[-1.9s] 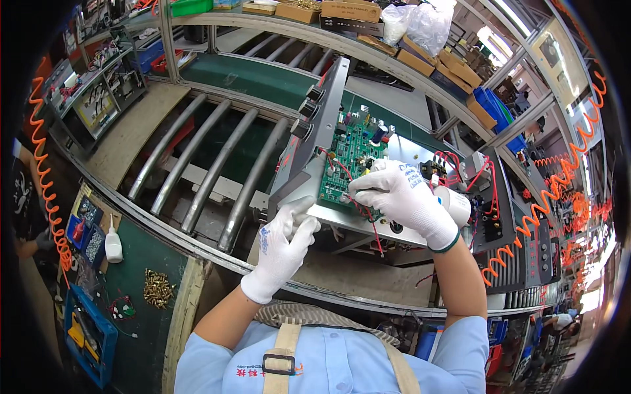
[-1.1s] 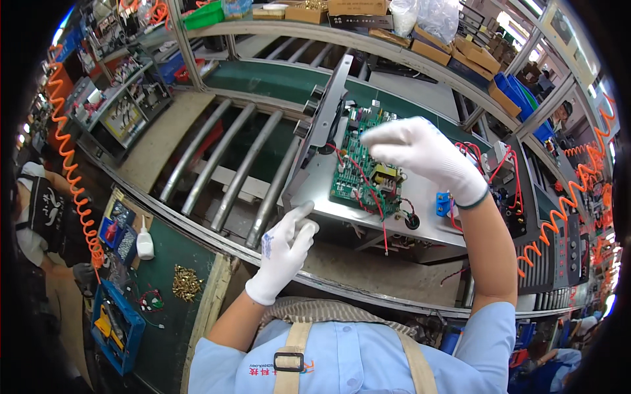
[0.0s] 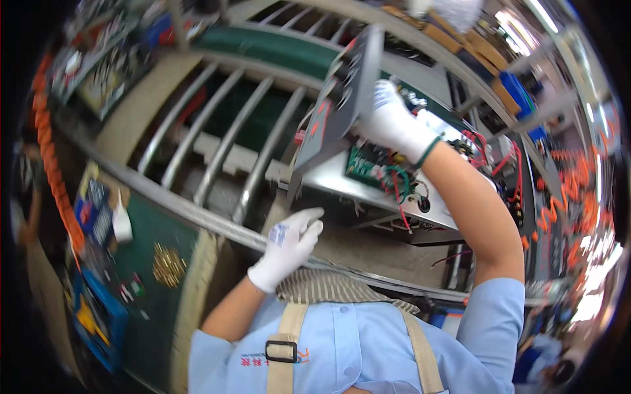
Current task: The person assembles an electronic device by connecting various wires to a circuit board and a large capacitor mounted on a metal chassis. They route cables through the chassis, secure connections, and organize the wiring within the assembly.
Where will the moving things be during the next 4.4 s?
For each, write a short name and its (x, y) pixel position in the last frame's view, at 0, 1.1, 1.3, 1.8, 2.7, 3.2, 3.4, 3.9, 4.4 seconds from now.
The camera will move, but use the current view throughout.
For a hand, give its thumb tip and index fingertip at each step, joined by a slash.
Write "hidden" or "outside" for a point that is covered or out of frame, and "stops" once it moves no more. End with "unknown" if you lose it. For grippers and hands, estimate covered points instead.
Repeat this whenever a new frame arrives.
red lead with white connector: hidden (391, 45) (397, 45) (384, 67) (470, 111) hidden hidden hidden hidden
long thin black wire: hidden hidden hidden hidden (466, 137) (485, 127) (467, 127) hidden hidden
left hand: (317, 227)/(316, 211) (338, 166)/(311, 148) (337, 194)/(323, 174) (338, 157)/(330, 141) (449, 165)/(457, 135) (471, 104)/(475, 90) (430, 34)/(452, 22) (486, 81)/(492, 60) (403, 164)/(403, 152)
right hand: (345, 117)/(346, 106) (409, 48)/(408, 39) (409, 45)/(410, 40) (418, 60)/(418, 51) (497, 107)/(483, 101) (518, 131)/(507, 122) (511, 122)/(501, 112) (478, 88)/(463, 82) (461, 73)/(433, 60)

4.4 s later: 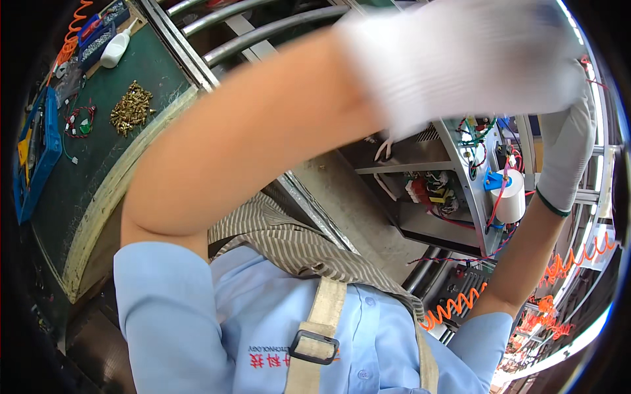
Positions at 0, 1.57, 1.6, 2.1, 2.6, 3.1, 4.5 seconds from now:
red lead with white connector: hidden (592, 111) (590, 113) (580, 120) (565, 115) (565, 112) (493, 34)
long thin black wire: hidden (511, 126) (506, 125) (508, 101) (514, 86) stops
left hand: (548, 79)/(550, 70) (558, 101)/(561, 96) (556, 101)/(559, 95) (542, 106)/(558, 106) (518, 96)/(544, 102) (511, 93)/(538, 101) (445, 47)/(472, 41)
right hand: (575, 74)/(557, 54) (573, 125)/(565, 111) (569, 126)/(561, 118) (567, 117)/(553, 111) (551, 108)/(538, 106) (557, 111)/(543, 101) (486, 31)/(481, 27)

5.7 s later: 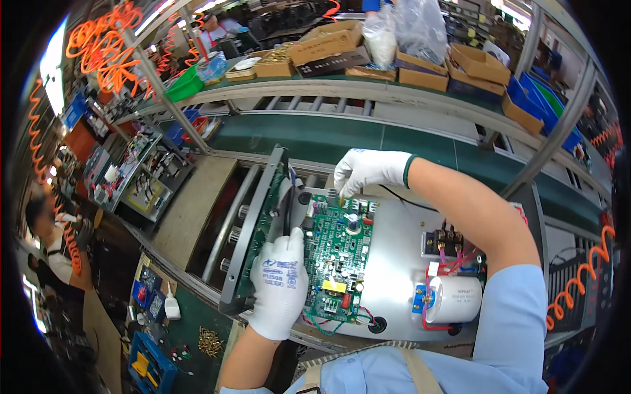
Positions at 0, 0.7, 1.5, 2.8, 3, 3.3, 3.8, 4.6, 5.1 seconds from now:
red lead with white connector: (320, 200) (341, 197) (336, 194) hidden hidden hidden hidden hidden hidden
black-sleeved multicolor wire harness: (290, 205) (291, 196) (288, 188) (281, 229) (281, 229) (281, 229) (281, 229) (291, 224) (267, 279)
left hand: (293, 250)/(298, 231) (293, 229)/(292, 219) (297, 219)/(298, 209) (253, 282)/(245, 257) (251, 262)/(243, 226) (258, 265)/(254, 232) (250, 264)/(245, 226) (252, 258)/(247, 219) (289, 255)/(294, 241)
right hand: (347, 199)/(340, 193) (363, 199)/(356, 195) (385, 223)/(363, 192) (380, 249)/(381, 236) (374, 241)/(379, 237) (373, 244)/(380, 239) (353, 200)/(367, 190) (307, 175)/(307, 165) (324, 363)/(312, 344)

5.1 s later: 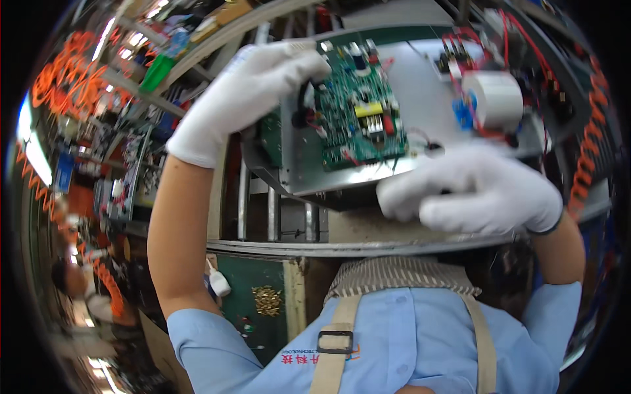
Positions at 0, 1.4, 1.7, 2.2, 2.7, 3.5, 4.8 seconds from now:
black-sleeved multicolor wire harness: (302, 97) (357, 101) (340, 101) (332, 103) (337, 107) (330, 104) (345, 55)
left hand: (318, 67)/(318, 75) (316, 31)/(308, 60) (307, 51)/(298, 69) (287, 32)/(291, 48) (296, 46)/(298, 53) (277, 42)/(283, 42) (341, 71)/(348, 56)
right hand: (412, 204)/(385, 190) (286, 147)/(291, 133) (294, 139)/(296, 126) (290, 136)/(292, 125) (282, 136)/(282, 124) (293, 139)/(290, 127) (362, 63)/(355, 56)

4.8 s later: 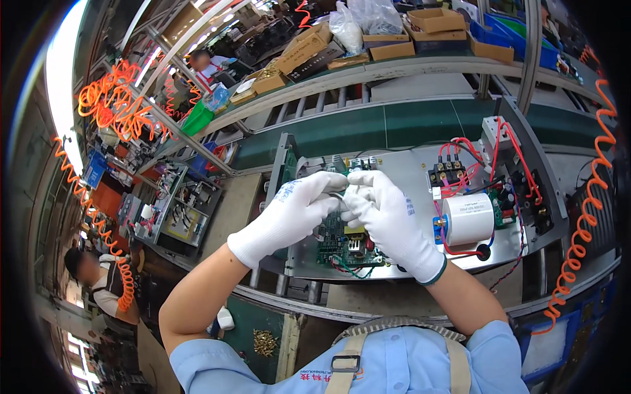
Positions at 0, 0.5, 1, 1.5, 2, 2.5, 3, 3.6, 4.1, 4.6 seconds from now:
black-sleeved multicolor wire harness: (333, 195) (307, 184) (291, 207) (289, 212) (293, 209) (290, 209) (300, 203) (300, 203) hidden hidden
gray ribbon cable: hidden hidden hidden hidden hidden hidden hidden (320, 136) (331, 193) (311, 198)
left hand: (333, 201)/(342, 182) (319, 170)/(308, 172) (290, 194)/(290, 190) (298, 193)/(294, 194) (306, 185)/(299, 184) (305, 184)/(300, 185) (297, 162)/(296, 154) (309, 158)/(310, 155) (326, 205)/(315, 208) (302, 210)/(286, 211)
right hand: (348, 197)/(347, 185) (541, 119)/(530, 91) (508, 159)/(482, 126) (511, 160)/(482, 128) (505, 155)/(486, 129) (486, 145)/(475, 126) (495, 124)/(491, 98) (486, 130)/(480, 107) (494, 130)/(489, 108) (496, 136)/(487, 110)

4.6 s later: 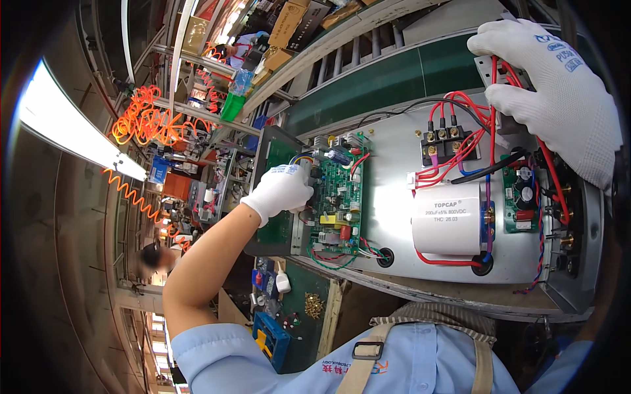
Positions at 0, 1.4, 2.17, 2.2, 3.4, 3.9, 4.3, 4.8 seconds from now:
long thin black wire: (399, 111) (349, 88) (312, 98) stops
short black-sleeved cable: (488, 168) (488, 168) (503, 151) (508, 151) hidden hidden hidden hidden
gray ribbon cable: (313, 177) (292, 178) stops
left hand: (307, 190)/(293, 193) (349, 48)/(350, 53) (463, 164)/(506, 130) (474, 177)/(524, 138) (506, 151)/(503, 139) (511, 142)/(512, 132) (520, 140)/(528, 130) (517, 145)/(520, 136)
right hand: (510, 83)/(486, 41) (512, 101)/(490, 71) (532, 107)/(541, 82) (536, 150)/(545, 112) (539, 130)/(531, 77) (545, 128)/(529, 77) (545, 119)/(528, 69) (535, 123)/(517, 78)

